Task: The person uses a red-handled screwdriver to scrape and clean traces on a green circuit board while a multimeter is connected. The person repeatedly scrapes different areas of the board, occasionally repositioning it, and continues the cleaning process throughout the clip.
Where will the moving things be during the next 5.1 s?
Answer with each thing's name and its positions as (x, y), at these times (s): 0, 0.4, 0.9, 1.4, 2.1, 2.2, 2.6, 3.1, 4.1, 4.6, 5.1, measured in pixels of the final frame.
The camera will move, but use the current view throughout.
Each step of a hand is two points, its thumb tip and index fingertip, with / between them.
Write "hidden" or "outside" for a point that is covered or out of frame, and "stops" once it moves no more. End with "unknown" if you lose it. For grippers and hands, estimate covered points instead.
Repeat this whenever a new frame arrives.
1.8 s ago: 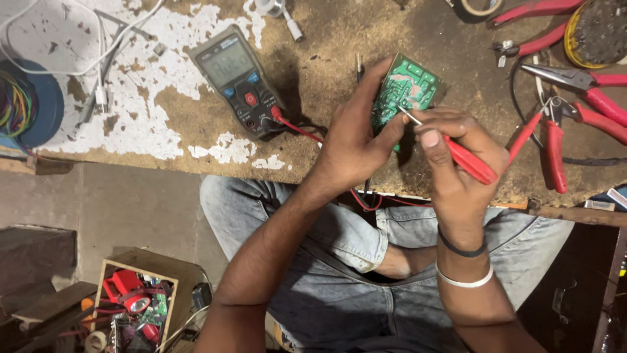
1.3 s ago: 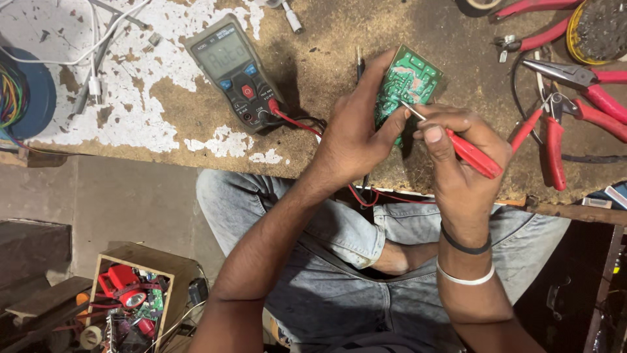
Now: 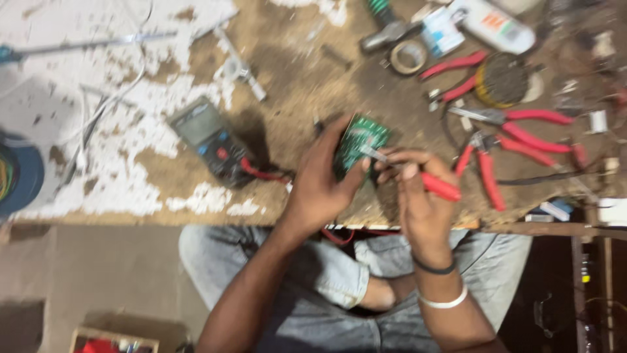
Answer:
green circuit board: (360, 143) (360, 150) (369, 145) (368, 155) (372, 162) stops
red-handled screwdriver: (421, 177) (418, 178) (418, 180) (420, 182) (431, 195) (425, 196) (405, 195) (413, 196) (402, 198) (394, 199) (396, 206)
left hand: (368, 160)/(350, 112) (374, 172)/(341, 117) (378, 177)/(358, 120) (370, 188)/(348, 108) (363, 195)/(361, 117) (360, 194)/(365, 119) (367, 193)/(363, 114) (374, 189)/(349, 117) (373, 189)/(351, 121) (374, 190)/(355, 122) (370, 187)/(360, 130)
right hand: (411, 168)/(396, 158) (410, 166)/(389, 154) (415, 170)/(390, 158) (414, 171)/(390, 158) (412, 181)/(401, 170) (400, 185)/(397, 172) (383, 186)/(381, 173) (391, 186)/(395, 176) (382, 192)/(382, 179) (377, 193)/(376, 178) (377, 197)/(375, 182)

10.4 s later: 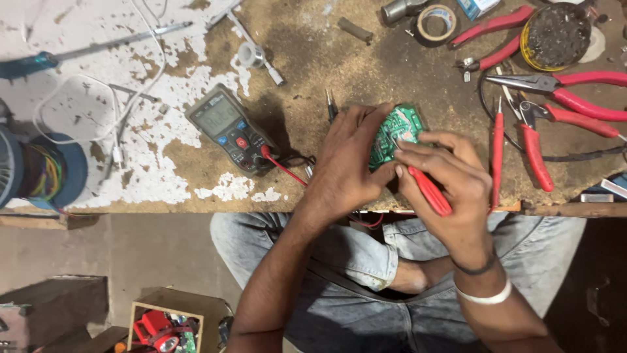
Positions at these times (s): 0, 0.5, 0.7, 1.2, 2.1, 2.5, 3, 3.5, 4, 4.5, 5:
red-handled screwdriver: (421, 177) (423, 174) (422, 171) (427, 178) (439, 186) (426, 188) (430, 188) (462, 171) (437, 180) (436, 178) (433, 177)
left hand: (397, 171)/(386, 103) (394, 171)/(385, 105) (398, 169)/(385, 103) (393, 169)/(390, 102) (397, 178)/(392, 98) (395, 173)/(386, 98) (401, 174)/(389, 96) (410, 168)/(382, 98) (407, 173)/(382, 114) (402, 174)/(382, 112) (411, 175)/(387, 116)
right hand: (403, 174)/(401, 154) (402, 168)/(400, 148) (403, 169)/(401, 149) (402, 166)/(402, 148) (424, 165)/(408, 137) (412, 173)/(387, 149) (410, 170)/(390, 148) (489, 172)/(446, 131) (416, 166)/(415, 156) (415, 163)/(411, 159) (414, 161)/(407, 154)

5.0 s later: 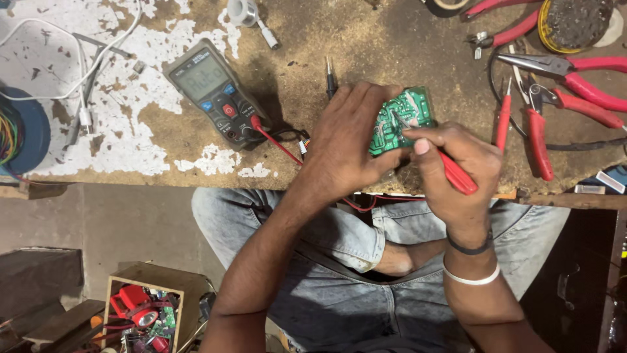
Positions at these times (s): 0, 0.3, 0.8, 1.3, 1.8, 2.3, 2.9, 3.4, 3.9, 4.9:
red-handled screwdriver: (440, 157) (443, 160) (446, 159) (464, 169) (447, 161) (449, 161) (430, 167) (423, 170) (423, 172) (474, 186)
left hand: (416, 154)/(394, 88) (409, 154)/(394, 88) (404, 156)/(395, 89) (413, 157)/(404, 85) (405, 154)/(400, 83) (409, 155)/(400, 84) (399, 155)/(391, 84) (393, 151)/(390, 81) (395, 151)/(392, 82) (417, 171)/(394, 80)
right hand: (421, 138)/(413, 131) (419, 141)/(411, 135) (418, 139)/(411, 137) (438, 141)/(428, 128) (424, 148)/(418, 140) (422, 142)/(413, 143) (406, 155)/(406, 144) (402, 159)/(404, 146) (399, 161)/(401, 148) (446, 158)/(434, 133)

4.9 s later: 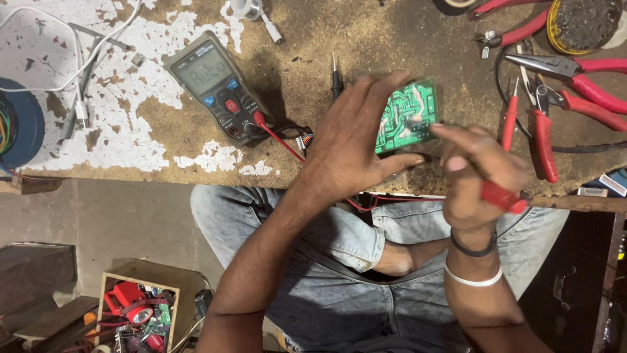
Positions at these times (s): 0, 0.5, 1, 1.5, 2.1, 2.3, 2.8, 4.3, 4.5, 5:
green circuit board: (405, 117) (407, 117) (411, 129) (409, 129) (406, 128) stops
red-handled screwdriver: (480, 183) (463, 191) (504, 185) (506, 183) (451, 171) (452, 167) (450, 163) (455, 161) stops
left hand: (421, 167)/(401, 72) (412, 157)/(405, 70) (404, 117)/(408, 92) (393, 152)/(412, 89) (416, 162)/(406, 90) (415, 158)/(403, 91) (409, 160)/(404, 93) (405, 162)/(406, 93) stops
right hand: (452, 155)/(440, 129) (432, 148)/(417, 128) (469, 151)/(448, 142) (472, 146)/(469, 135) (418, 151)/(421, 139) (417, 147)/(420, 133) (413, 141)/(422, 138) stops

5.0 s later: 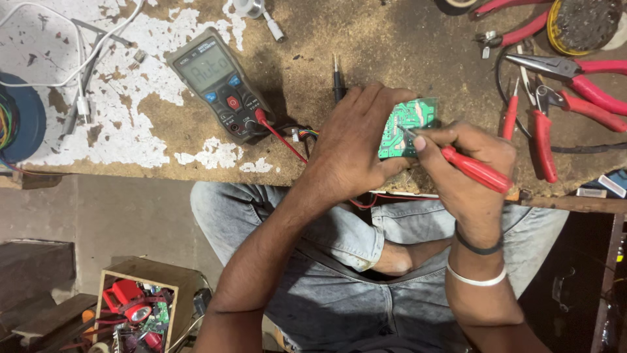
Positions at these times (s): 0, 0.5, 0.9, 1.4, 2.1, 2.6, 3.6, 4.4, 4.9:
red-handled screwdriver: (456, 159) (464, 160) (473, 161) (475, 162) (474, 163) (458, 168) (434, 167) stops
left hand: (408, 165)/(409, 95) (413, 165)/(412, 90) (390, 123)/(398, 90) (384, 134)/(398, 96) (397, 154)/(399, 84) (409, 158)/(411, 89) (412, 146)/(405, 88) (403, 151)/(409, 87) (402, 150)/(411, 85)
right hand: (418, 139)/(424, 137) (428, 138)/(432, 134) (433, 139)/(436, 137) (434, 140)/(437, 138) (434, 144)/(442, 133) (419, 147)/(424, 140) (402, 138)/(414, 129) stops

